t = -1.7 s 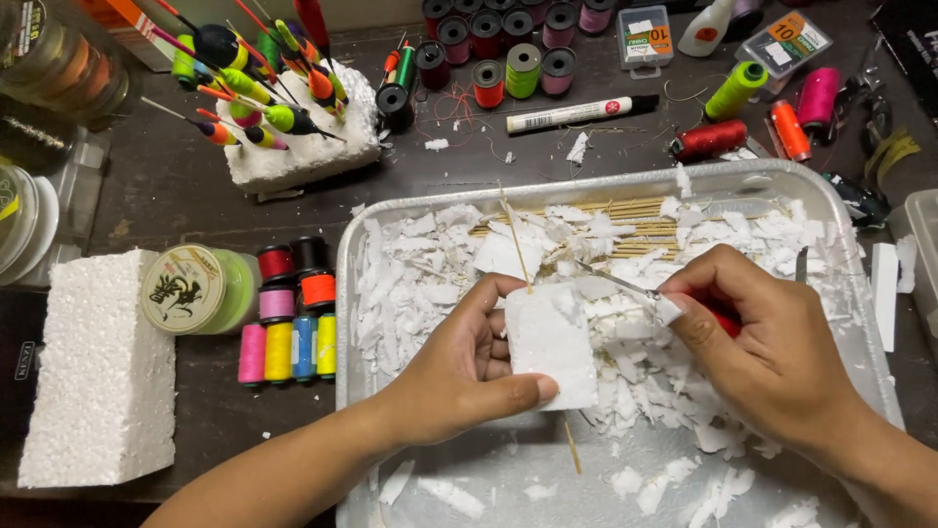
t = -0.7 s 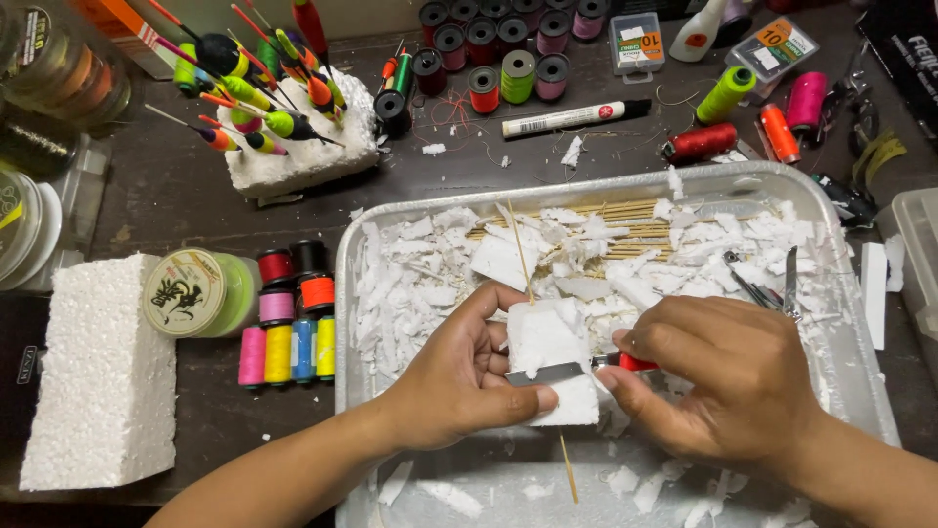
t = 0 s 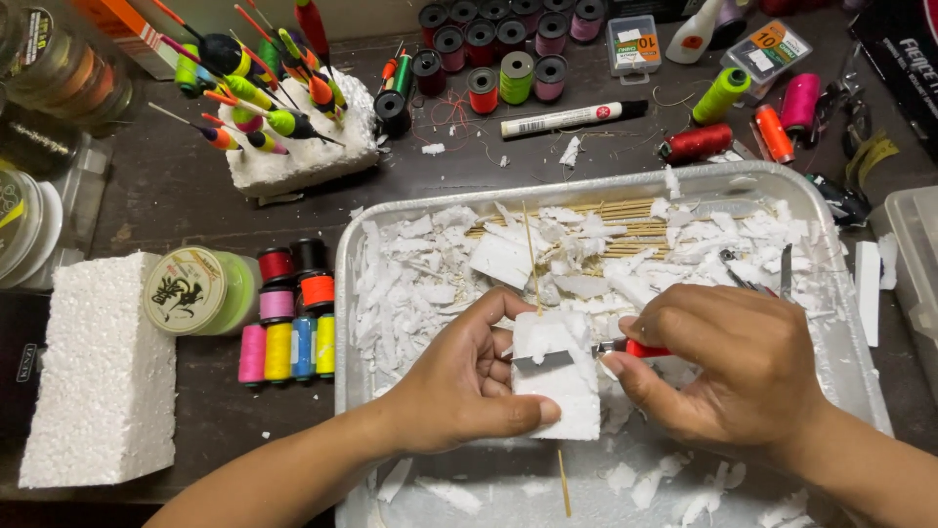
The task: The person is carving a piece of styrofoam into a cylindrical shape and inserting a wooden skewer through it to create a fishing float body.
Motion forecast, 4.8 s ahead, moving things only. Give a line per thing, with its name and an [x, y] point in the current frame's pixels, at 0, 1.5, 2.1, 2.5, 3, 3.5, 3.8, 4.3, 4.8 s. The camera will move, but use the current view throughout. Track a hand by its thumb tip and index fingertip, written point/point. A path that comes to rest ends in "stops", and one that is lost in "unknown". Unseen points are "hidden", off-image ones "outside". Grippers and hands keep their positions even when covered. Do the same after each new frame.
white styrofoam piece on a wooden skewer: [555, 374] [545, 346] [536, 328] [544, 343] [553, 354] [560, 368] [560, 373] [556, 369] [550, 355]
red-handled craft knife: [614, 346] [660, 286] [611, 344] [615, 345] [618, 337] [612, 343] [624, 337] [647, 308] [608, 368]
left hand: [553, 413]/[538, 339] [534, 371]/[533, 300] [530, 357]/[528, 292] [536, 378]/[536, 306] [541, 387]/[540, 315] [549, 403]/[550, 326] [551, 409]/[551, 330] [547, 403]/[547, 320] [547, 395]/[541, 319]
right hand: [612, 351]/[644, 348] [650, 293]/[694, 292] [620, 356]/[635, 345] [627, 351]/[650, 349] [623, 345]/[652, 346] [616, 351]/[645, 351] [628, 342]/[660, 345] [649, 316]/[667, 323] [609, 376]/[641, 371]

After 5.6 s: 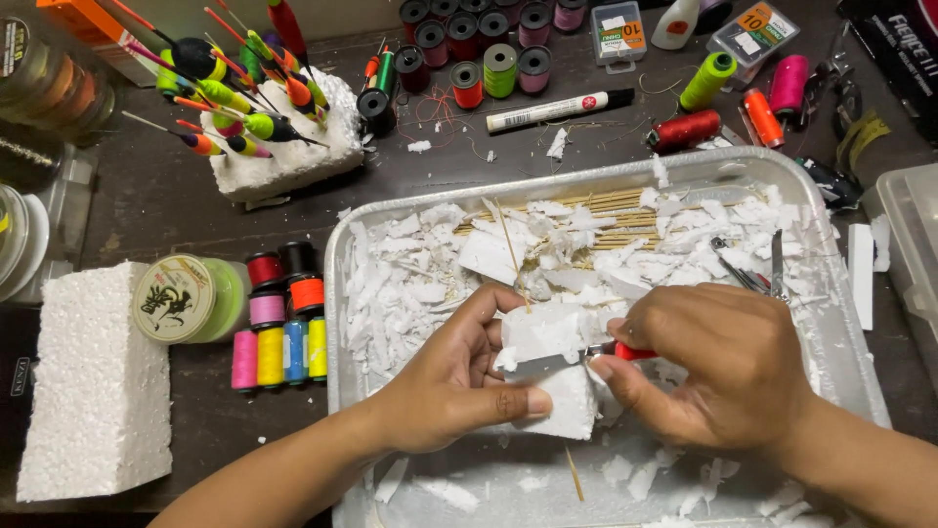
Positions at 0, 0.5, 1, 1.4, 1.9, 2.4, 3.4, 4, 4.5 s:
white styrofoam piece on a wooden skewer: [550, 370] [552, 375] [537, 349] [512, 343] [519, 327] [523, 334] [537, 354] [545, 369] [549, 379]
red-handled craft knife: [601, 349] [601, 340] [639, 288] [645, 291] [637, 292] [601, 330] [595, 342] [591, 347] [588, 350]
left hand: [544, 403]/[532, 332] [545, 410]/[532, 336] [533, 385]/[519, 308] [531, 375]/[520, 291] [514, 345]/[517, 274] [525, 376]/[524, 288] [531, 398]/[546, 304] [540, 419]/[537, 323] [544, 426]/[537, 351]
right hand: [599, 357]/[636, 355] [601, 347]/[640, 347] [643, 293]/[659, 306] [653, 287]/[651, 303] [646, 302]/[651, 300] [610, 342]/[619, 329] [608, 349]/[637, 341] [594, 359]/[627, 353] [589, 361]/[621, 352]

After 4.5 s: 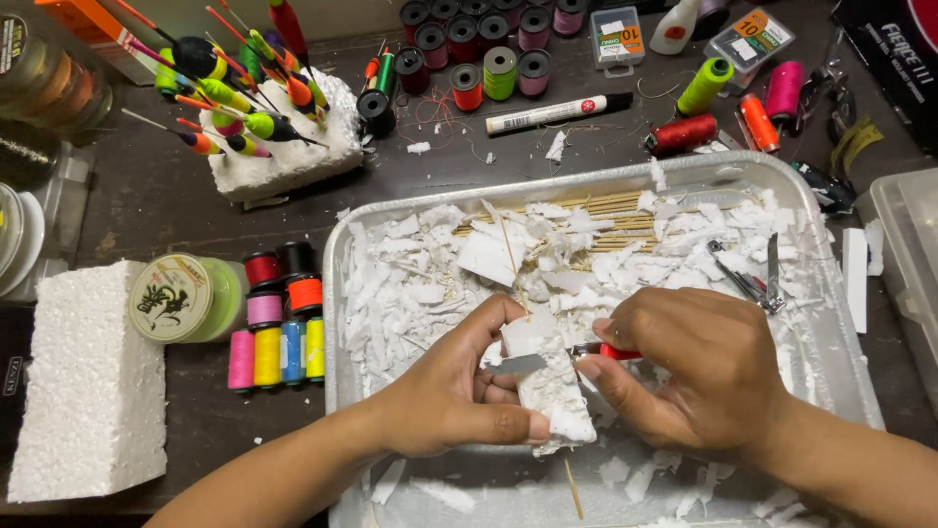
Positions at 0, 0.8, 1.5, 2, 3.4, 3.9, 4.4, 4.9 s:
white styrofoam piece on a wooden skewer: [547, 380] [537, 365] [532, 354] [536, 359] [529, 343] [536, 361] [539, 371] [542, 379]
red-handled craft knife: [586, 351] [629, 303] [589, 364] [600, 351] [612, 326] [585, 370] [602, 353] [596, 352]
left hand: [542, 426]/[536, 352] [535, 410]/[535, 331] [540, 400]/[519, 326] [541, 402]/[524, 331] [527, 381]/[534, 307] [536, 405]/[544, 315] [535, 408]/[546, 334] [537, 417]/[554, 330]
right hand: [587, 361]/[619, 352] [635, 309]/[657, 316] [584, 371]/[615, 360] [608, 372]/[619, 345] [618, 334]/[632, 329] [593, 389]/[605, 356] [611, 379]/[621, 346] [606, 372]/[629, 346]

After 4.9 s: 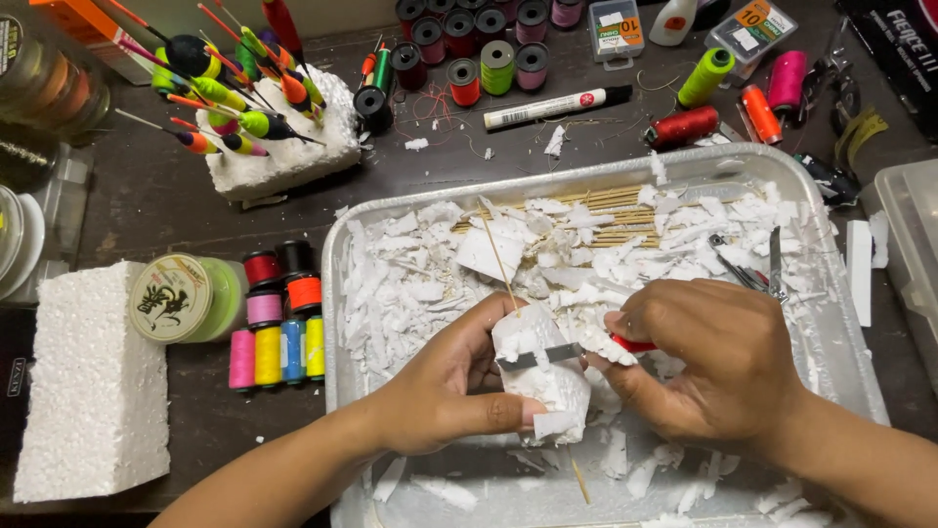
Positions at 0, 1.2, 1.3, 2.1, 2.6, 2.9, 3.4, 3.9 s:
white styrofoam piece on a wooden skewer: [541, 374] [535, 359] [537, 352] [542, 370] [544, 377] [542, 375] [536, 346] [524, 346]
red-handled craft knife: [595, 346] [609, 325] [595, 340] [585, 362] [580, 354] [607, 324] [640, 296] [609, 309]
left hand: [536, 413]/[553, 325] [542, 396]/[547, 320] [546, 396]/[537, 322] [553, 413]/[528, 345] [556, 421]/[536, 353] [551, 417]/[537, 345] [544, 399]/[543, 310] [537, 375]/[533, 294]
right hand: [605, 366]/[629, 340] [611, 334]/[636, 319] [601, 347]/[630, 336] [590, 379]/[614, 348] [586, 365]/[621, 345] [606, 330]/[642, 325] [651, 288]/[663, 317] [615, 315]/[626, 329]

